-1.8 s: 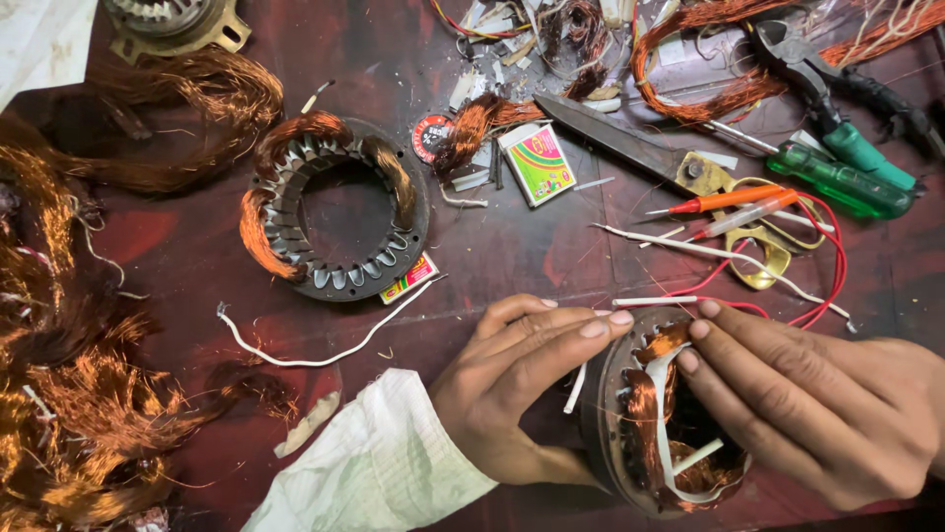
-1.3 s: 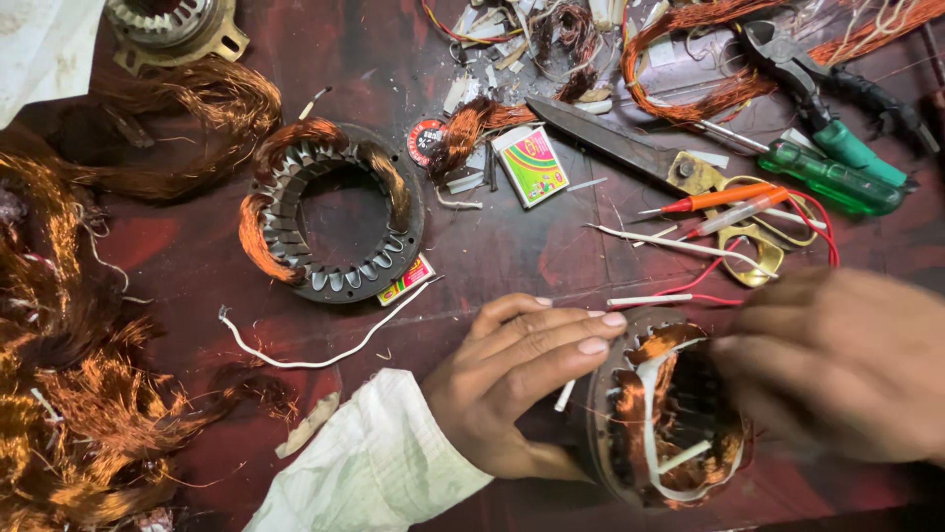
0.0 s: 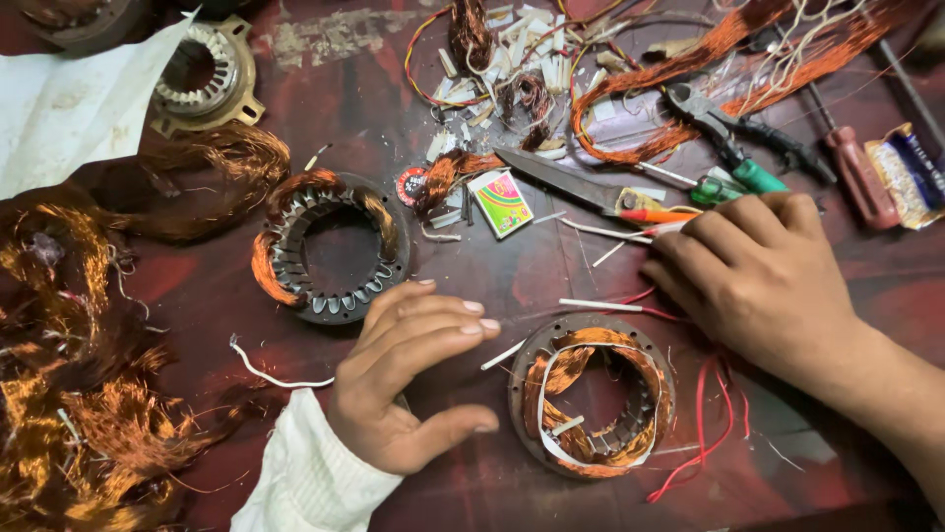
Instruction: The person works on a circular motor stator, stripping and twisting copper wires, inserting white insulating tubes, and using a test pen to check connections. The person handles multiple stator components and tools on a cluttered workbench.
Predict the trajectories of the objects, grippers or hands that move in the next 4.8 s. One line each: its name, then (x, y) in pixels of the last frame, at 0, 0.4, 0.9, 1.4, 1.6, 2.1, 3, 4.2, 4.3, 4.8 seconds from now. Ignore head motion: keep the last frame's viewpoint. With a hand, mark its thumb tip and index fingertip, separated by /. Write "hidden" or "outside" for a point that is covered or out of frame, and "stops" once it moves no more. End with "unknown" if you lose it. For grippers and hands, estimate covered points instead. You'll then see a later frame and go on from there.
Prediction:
white insulated wire piece: (620, 235) (641, 247) (727, 251) (741, 326) (618, 329) (506, 223) (483, 218) (526, 250) (537, 254) (560, 241)
orange test pen with red lead and indicator probe: (657, 216) (657, 216) (657, 216) (657, 216) (657, 216) (657, 216) (638, 228) (500, 371) (465, 358) (466, 349)
left hand: (498, 424)/(470, 336) (485, 367)/(451, 330) (444, 345)/(422, 337) (505, 336)/(501, 295) (527, 329)/(554, 287) (394, 334)/(377, 294) (362, 309)/(347, 273) (418, 319)/(417, 303) (421, 325)/(433, 302) (426, 319)/(451, 276)
right hand: (657, 269)/(669, 247) (686, 263)/(709, 251) (789, 246)/(773, 210) (767, 301)/(795, 255) (670, 319)/(690, 269) (719, 231)/(721, 189) (834, 142)/(836, 116) (556, 412)/(540, 382) (515, 401)/(497, 372) (491, 396)/(469, 364)

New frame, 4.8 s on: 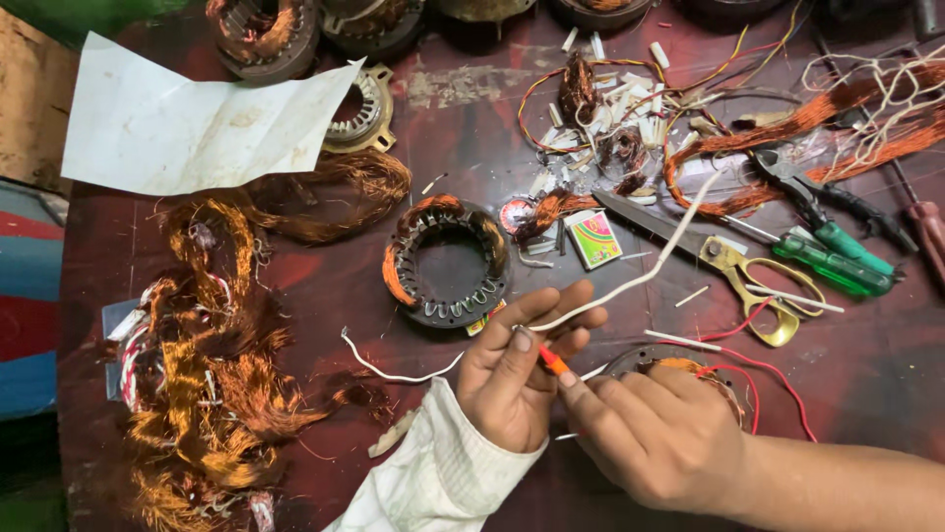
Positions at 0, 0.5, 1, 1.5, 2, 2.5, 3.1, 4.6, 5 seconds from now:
white insulated wire piece: (650, 275) (632, 289) (641, 298) (642, 301) (789, 160) (726, 187) stops
white insulated wire piece: (413, 380) (413, 380) (413, 380) (413, 380) (413, 380) (413, 380) (413, 380) hidden outside
orange test pen with red lead and indicator probe: (555, 364) (563, 376) (562, 377) (561, 375) (555, 375) (599, 407) (691, 386) (858, 390) (908, 361)
left hand: (522, 331)/(549, 295) (514, 323)/(534, 288) (514, 324)/(536, 293) (515, 323)/(538, 294) (519, 321)/(485, 257) (552, 386)/(543, 362) (326, 277)/(313, 266) (900, 395)/outside (784, 334)/(788, 308)
right hand: (576, 409)/(565, 372) (834, 225)/(792, 200) (796, 225)/(769, 223) (802, 223)/(790, 214) outside (855, 319)/(859, 273) (704, 397)/(680, 345) (861, 434)/(783, 368) (865, 413)/(834, 403)

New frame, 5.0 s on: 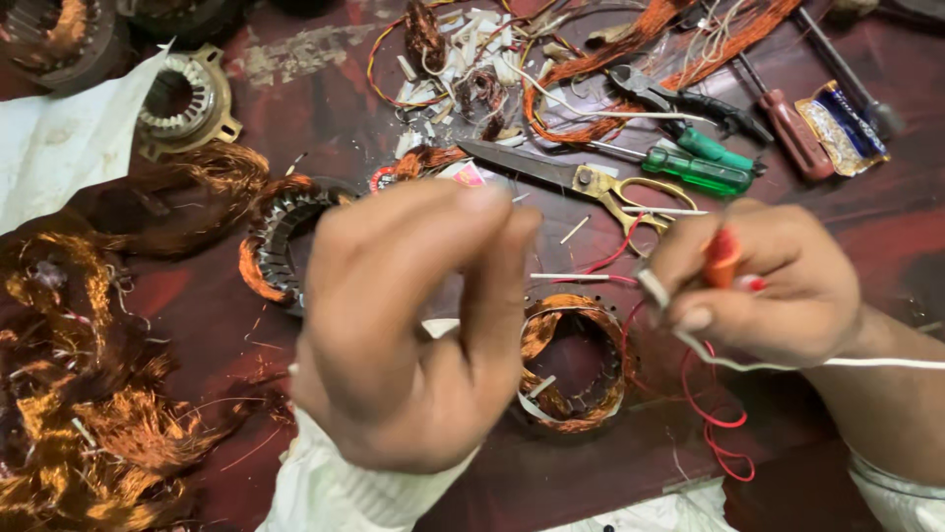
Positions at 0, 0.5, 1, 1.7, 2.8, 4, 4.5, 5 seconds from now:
white insulated wire piece: (805, 364) (780, 404) (397, 286) (462, 117) (637, 211) (639, 251) stops
orange test pen with red lead and indicator probe: (721, 259) (748, 252) outside (662, 254) (577, 410) (546, 438) (549, 435) (551, 431)
left hand: (547, 258)/(522, 230) (622, 311)/(613, 293) outside/(70, 322) (646, 274)/(651, 230) (543, 357)/(537, 364) (552, 401)/(532, 409) (561, 404)/(542, 409) (562, 401)/(548, 400)
right hand: (689, 317)/(673, 312) (745, 299)/(707, 301) outside (624, 255)/(626, 248) (697, 113)/(673, 117) (687, 119)/(656, 110) (693, 116)/(675, 113) (700, 107)/(677, 111)

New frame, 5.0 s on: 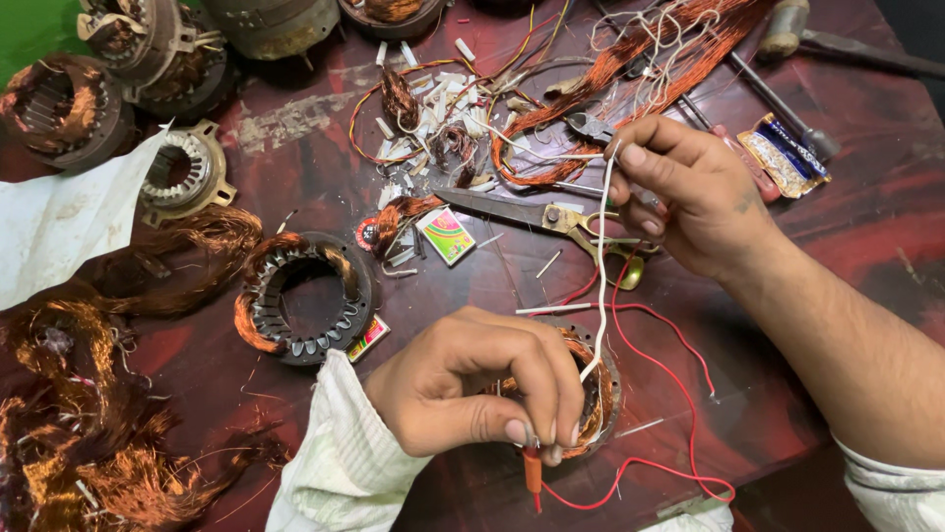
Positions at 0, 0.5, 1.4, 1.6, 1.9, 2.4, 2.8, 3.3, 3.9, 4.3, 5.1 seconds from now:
motor stator with copper windings and white sleeved leads: (591, 392) (591, 392) (591, 392) (591, 392) (591, 392) (591, 392) (591, 392) (591, 392) (500, 348) (509, 361) (485, 355)
white insulated wire piece: (602, 281) (601, 282) (563, 159) (515, 209) (455, 188) (398, 238) (370, 262) (350, 280) stops
orange test pen with red lead and indicator probe: (533, 468) (540, 469) (593, 349) (599, 346) (633, 374) (682, 207) (715, 93) (504, 195) (504, 178) stops
left hand: (530, 437)/(520, 437) (541, 437)/(533, 437) (550, 329)/(556, 316) (549, 347)/(548, 337) (560, 399)/(555, 373) (407, 274)/(387, 238) (467, 324)/(458, 288) (515, 380)/(481, 325) (531, 393)/(495, 345) (519, 400)/(502, 364) (468, 381)/(434, 328)
right hand: (638, 152)/(620, 156) (646, 148)/(621, 146) (730, 175)/(741, 87) (617, 418)/(694, 269) (633, 381)/(649, 328) (768, 345)/(787, 314) (685, 149)/(695, 135) (552, 242)/(541, 191) (557, 246)/(539, 208) (581, 261)/(573, 219) (560, 335)/(561, 290)

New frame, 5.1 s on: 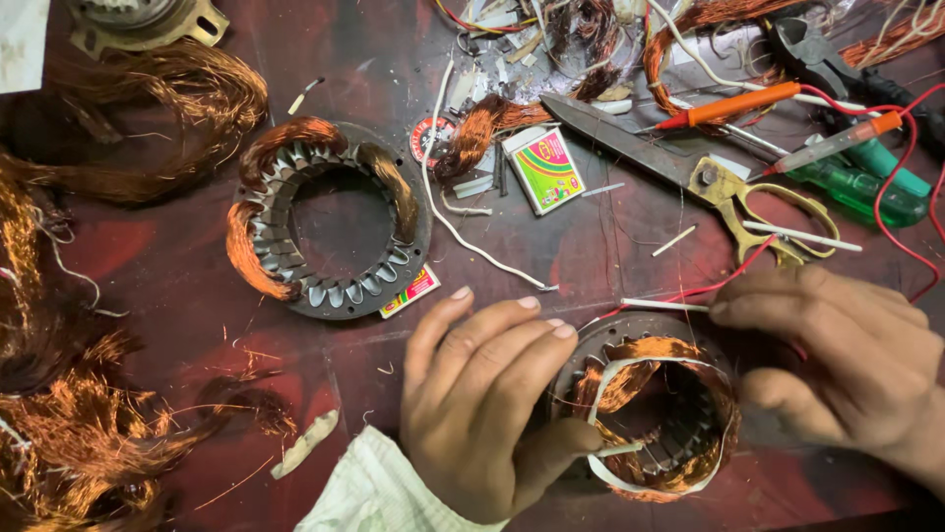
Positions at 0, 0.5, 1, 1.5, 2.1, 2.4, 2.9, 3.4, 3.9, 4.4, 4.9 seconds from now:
motor stator with copper windings and white sleeved leads: (645, 406) (640, 408) (634, 415) (642, 422) (646, 420) (648, 416) (658, 417) (663, 417) (682, 423) (686, 427) (669, 437)
left hand: (607, 433)/(560, 335) (613, 424)/(576, 339) (620, 432)/(584, 350) (644, 453)/(605, 362) (617, 374)/(618, 323) (620, 379)/(618, 330) (650, 411)/(619, 368) (628, 426)/(620, 373) (629, 379)/(671, 335) (657, 417)/(682, 376) (646, 417)/(665, 379)
right hand: (737, 378)/(738, 299) (723, 422)/(689, 383) (680, 400)/(662, 364) (669, 383)/(693, 349) (662, 367)/(692, 328) (665, 371)/(692, 326) (667, 381)/(684, 349) (681, 359)/(695, 316) (674, 356)/(680, 308) (676, 361)/(683, 311) (664, 399)/(679, 362)

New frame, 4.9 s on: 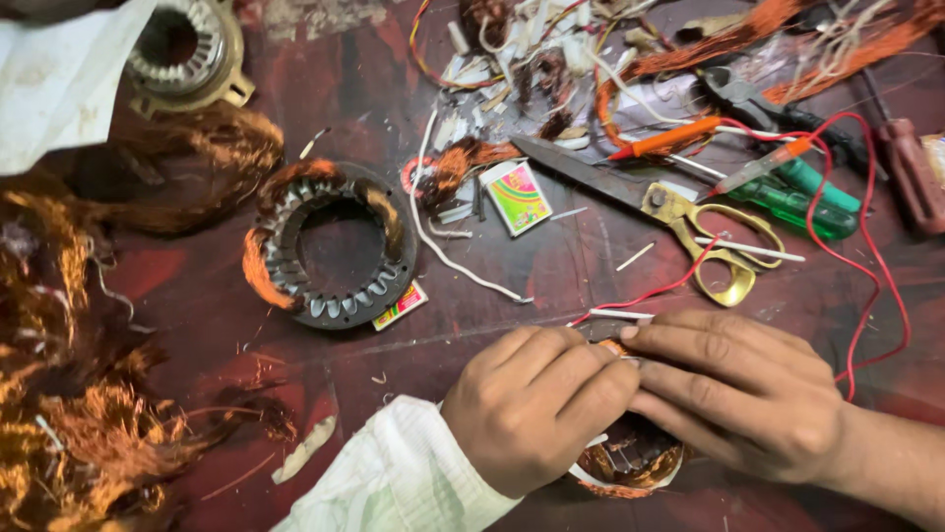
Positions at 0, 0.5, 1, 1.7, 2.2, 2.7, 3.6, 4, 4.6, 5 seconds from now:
motor stator with copper windings and white sleeved leads: (628, 414) (619, 410) (600, 404) (604, 404) (611, 406) (604, 410) (596, 407) stops
left hand: (613, 401)/(625, 366) (604, 382)/(624, 346) (639, 470)/(584, 441) (627, 463)/(583, 454) (587, 432)/(559, 432) (581, 432)/(552, 416) stops
right hand: (635, 391)/(643, 355) (639, 388)/(642, 353) (648, 368)/(647, 338) (644, 371)/(646, 343) (625, 383)/(638, 354) (652, 416)/(613, 363) (621, 375)/(636, 362) (652, 375)/(665, 356) (640, 399)/(595, 368) (643, 389)/(615, 349)

